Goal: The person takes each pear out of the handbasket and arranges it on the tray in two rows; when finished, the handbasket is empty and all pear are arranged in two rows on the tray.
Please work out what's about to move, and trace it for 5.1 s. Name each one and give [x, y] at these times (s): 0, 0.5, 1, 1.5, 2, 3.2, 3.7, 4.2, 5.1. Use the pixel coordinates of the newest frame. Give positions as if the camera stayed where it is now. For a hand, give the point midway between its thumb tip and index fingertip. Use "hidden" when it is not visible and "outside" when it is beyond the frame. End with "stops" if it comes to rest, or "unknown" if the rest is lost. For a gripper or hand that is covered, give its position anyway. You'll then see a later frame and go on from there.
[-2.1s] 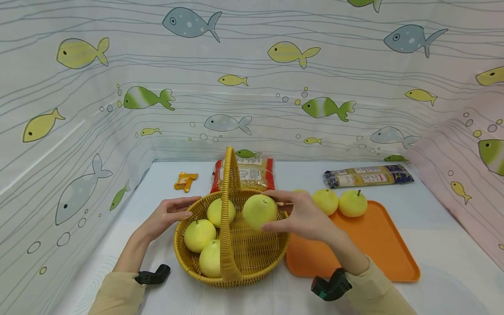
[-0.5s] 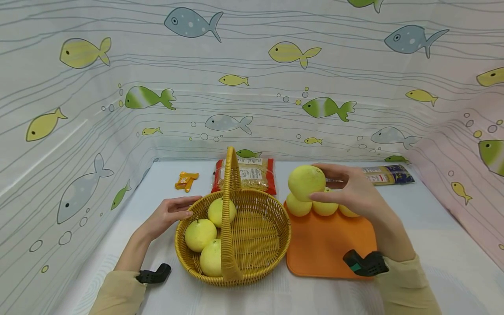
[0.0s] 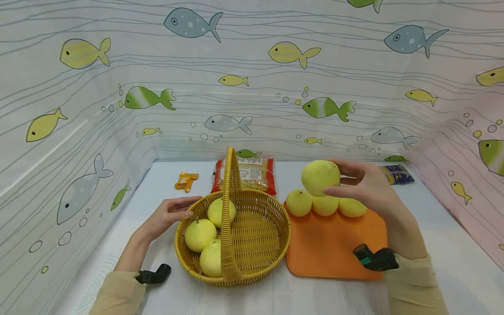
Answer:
yellow-green pear: [320, 178] [332, 175] [341, 174] [356, 173] [371, 175] [383, 187] [382, 196] [380, 202] [380, 204]
right hand: [322, 176] [334, 173] [343, 171] [359, 171] [374, 173] [386, 184] [383, 192] [380, 199] [377, 200]

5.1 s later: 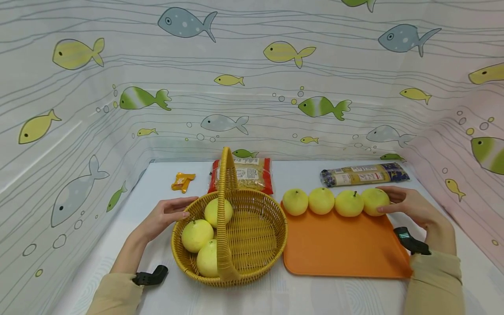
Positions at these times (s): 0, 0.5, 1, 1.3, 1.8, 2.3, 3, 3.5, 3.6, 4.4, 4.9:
right hand: [373, 198] [372, 197] [374, 195] [376, 189] [376, 181] [365, 176] [353, 169] [332, 169] [328, 170] [299, 181] [273, 195]

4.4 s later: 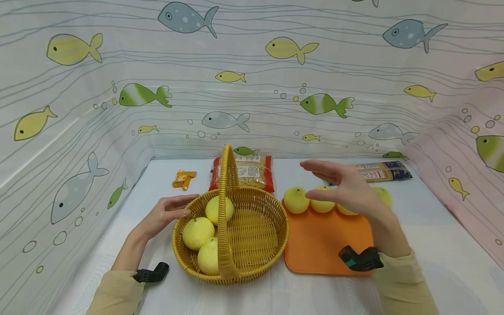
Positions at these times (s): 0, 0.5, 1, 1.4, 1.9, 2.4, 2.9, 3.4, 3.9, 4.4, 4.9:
right hand: [301, 179] [275, 194] [248, 206] [232, 213] [222, 223] [214, 237] [207, 249] [206, 251] [208, 255] stops

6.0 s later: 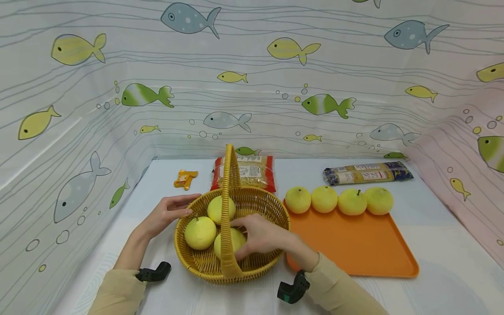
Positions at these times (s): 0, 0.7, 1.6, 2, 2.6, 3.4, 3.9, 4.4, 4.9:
yellow-green pear: [230, 245] [239, 235] [249, 221] [252, 216] [263, 206] [277, 196] [282, 192] [289, 193] [307, 199]
right hand: [223, 245] [230, 239] [241, 222] [245, 216] [257, 205] [271, 195] [278, 189] [285, 190] [304, 197]

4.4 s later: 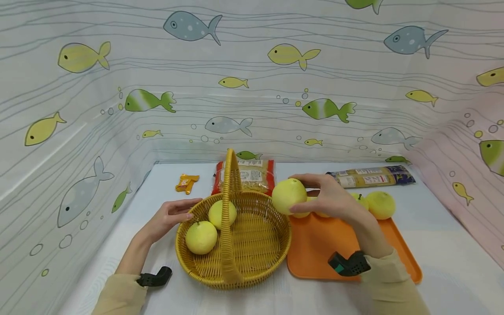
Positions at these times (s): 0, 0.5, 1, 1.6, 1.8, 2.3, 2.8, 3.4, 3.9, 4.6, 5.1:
yellow-green pear: [289, 197] [308, 203] [312, 208] [307, 213] [306, 216] [307, 224] [306, 232] [307, 234] [306, 229] stops
right hand: [285, 194] [304, 201] [309, 206] [304, 212] [303, 214] [301, 223] [300, 230] [303, 233] [304, 229] stops

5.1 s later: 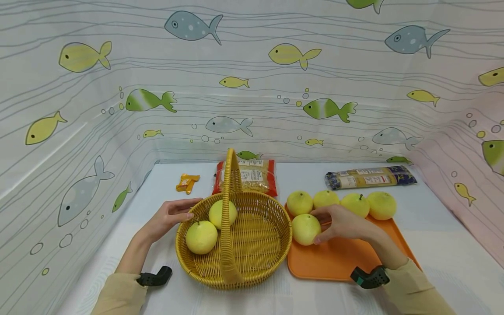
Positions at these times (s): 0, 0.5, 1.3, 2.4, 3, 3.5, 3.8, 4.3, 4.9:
right hand: [306, 229] [307, 228] [311, 222] [310, 211] [304, 208] [287, 207] [269, 208] [242, 213] [226, 210]

